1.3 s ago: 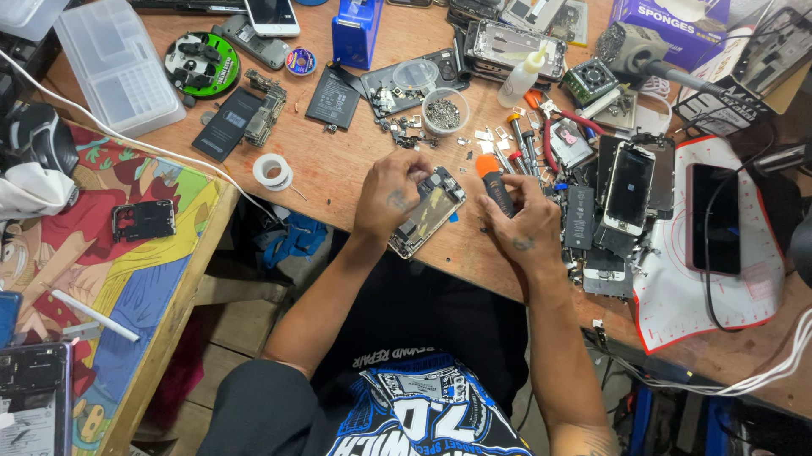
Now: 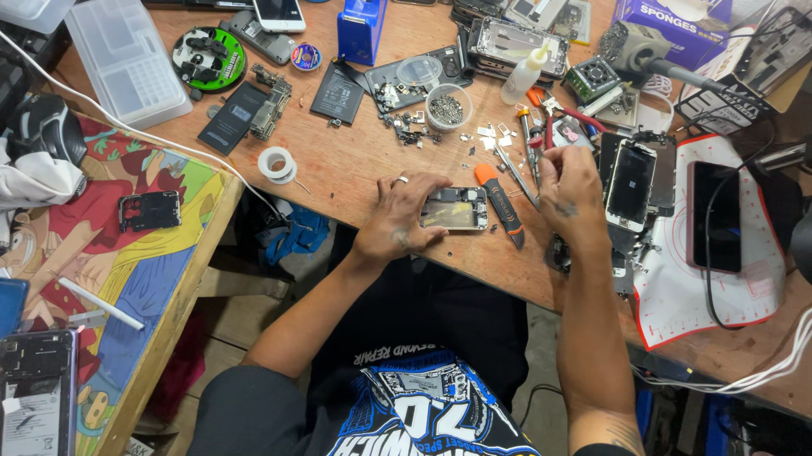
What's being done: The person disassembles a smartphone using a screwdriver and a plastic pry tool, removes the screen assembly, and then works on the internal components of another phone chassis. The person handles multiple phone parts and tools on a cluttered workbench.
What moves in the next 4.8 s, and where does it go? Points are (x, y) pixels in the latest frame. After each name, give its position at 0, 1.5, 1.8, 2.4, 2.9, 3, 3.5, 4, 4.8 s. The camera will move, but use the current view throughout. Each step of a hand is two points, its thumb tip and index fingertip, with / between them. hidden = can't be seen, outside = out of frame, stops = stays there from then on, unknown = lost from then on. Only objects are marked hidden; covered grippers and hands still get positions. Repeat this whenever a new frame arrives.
slim precision screwdriver with red cap: (534, 166) (488, 174) (475, 179) (492, 174) (489, 176) (490, 174) (495, 174) stops
left hand: (451, 239)/(447, 184) (461, 239)/(447, 185) (459, 239)/(446, 185) (460, 237)/(447, 185) (456, 240)/(446, 189) (459, 241)/(446, 191) (460, 240)/(448, 189) (459, 239)/(446, 192) (462, 215)/(454, 188)
right hand: (542, 160)/(547, 159) (479, 179)/(495, 154) (463, 191)/(478, 163) (488, 183)/(498, 154) (475, 192)/(496, 158) (482, 184)/(500, 152) (486, 186)/(505, 152) (481, 183)/(505, 144) (484, 181)/(509, 143)

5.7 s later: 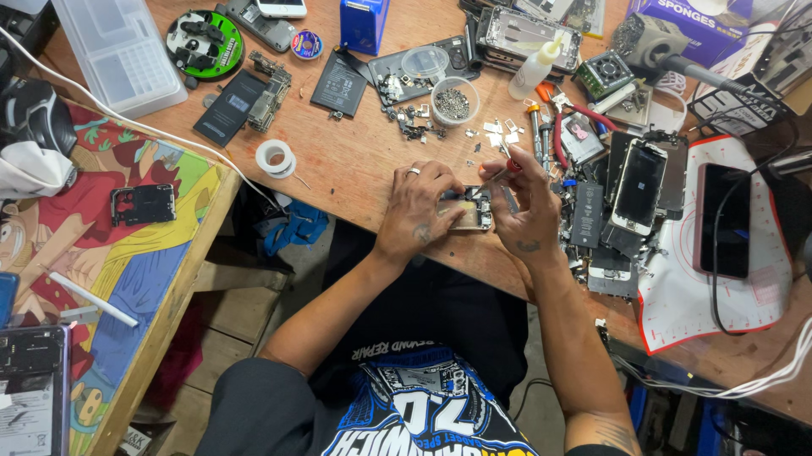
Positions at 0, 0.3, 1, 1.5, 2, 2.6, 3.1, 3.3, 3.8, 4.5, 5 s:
left hand: (465, 215)/(461, 193) (467, 214)/(461, 193) (473, 201)/(466, 200) (470, 202)/(469, 186) (458, 195)/(462, 194) (457, 194)/(463, 191) (454, 195)/(465, 187) (458, 197)/(468, 184) (461, 201)/(464, 182) (443, 197)/(440, 179) (447, 190)/(445, 184)
right hand: (488, 186)/(510, 151) (493, 184)/(514, 151) (504, 178)/(531, 147) (506, 178)/(533, 147) (492, 182)/(517, 151) (490, 184)/(513, 152) (491, 184)/(512, 154) (492, 184)/(514, 154) (489, 186)/(509, 151) (500, 178)/(529, 146) (499, 177)/(530, 146)

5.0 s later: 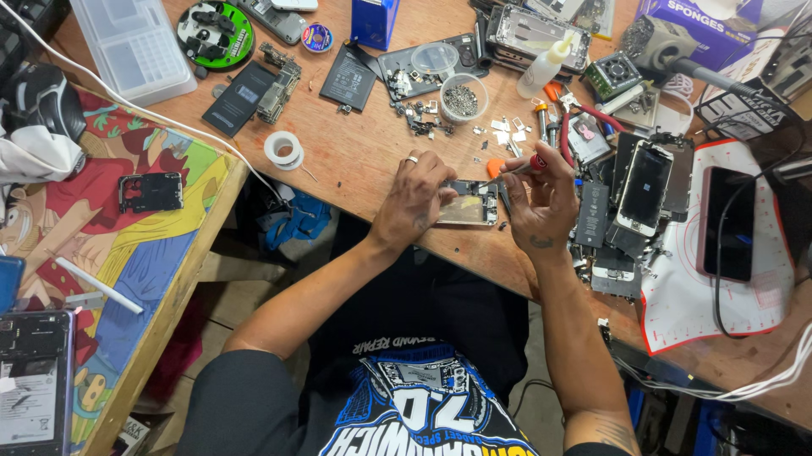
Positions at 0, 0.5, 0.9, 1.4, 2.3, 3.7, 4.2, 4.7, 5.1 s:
slim precision screwdriver with red cap: (513, 171) (503, 173) (482, 172) (478, 172) (476, 164) (479, 177) (479, 168) (491, 164) (485, 167)
left hand: (453, 188)/(451, 182) (463, 250)/(443, 169) (460, 242)/(446, 171) (459, 243)/(446, 173) (457, 240)/(451, 175) (459, 246)/(448, 169) stops
right hand: (505, 176)/(537, 146) (495, 179)/(527, 147) (475, 181)/(497, 150) (473, 179)/(492, 148) (466, 173)/(490, 133) (466, 182)/(485, 151) (476, 174)/(493, 140) (491, 166)/(512, 135) (483, 169)/(502, 139)

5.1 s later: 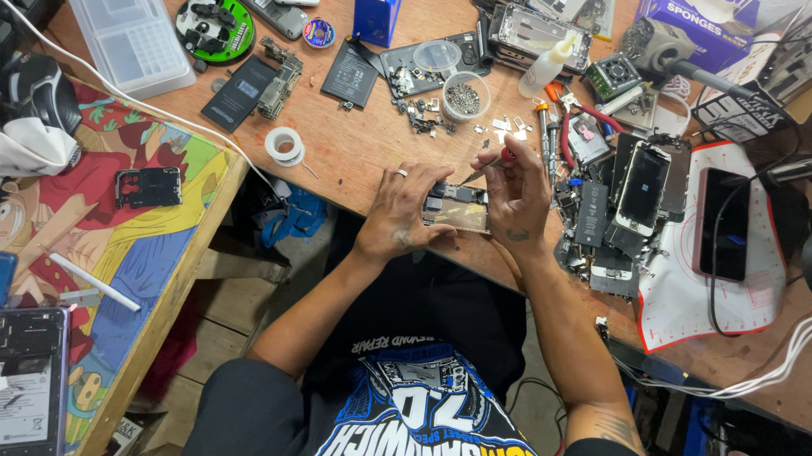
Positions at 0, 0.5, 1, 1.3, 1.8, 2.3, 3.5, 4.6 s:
slim precision screwdriver with red cap: (488, 166) (500, 158) (503, 157) (515, 157) (519, 154) (522, 155) (497, 162) (493, 143)
left hand: (465, 246)/(450, 166) (464, 244)/(449, 166) (466, 236)/(450, 169) (458, 198)/(455, 190) (460, 189)/(452, 189) (474, 96)/(453, 104) (414, 194)/(427, 165) (446, 198)/(444, 185)
right hand: (486, 169)/(506, 138) (502, 155)/(523, 125) (506, 148)/(525, 126) (519, 146)/(540, 126) (521, 148)/(543, 125) (524, 149)/(547, 123) (491, 164)/(516, 130) (491, 145)/(510, 110)

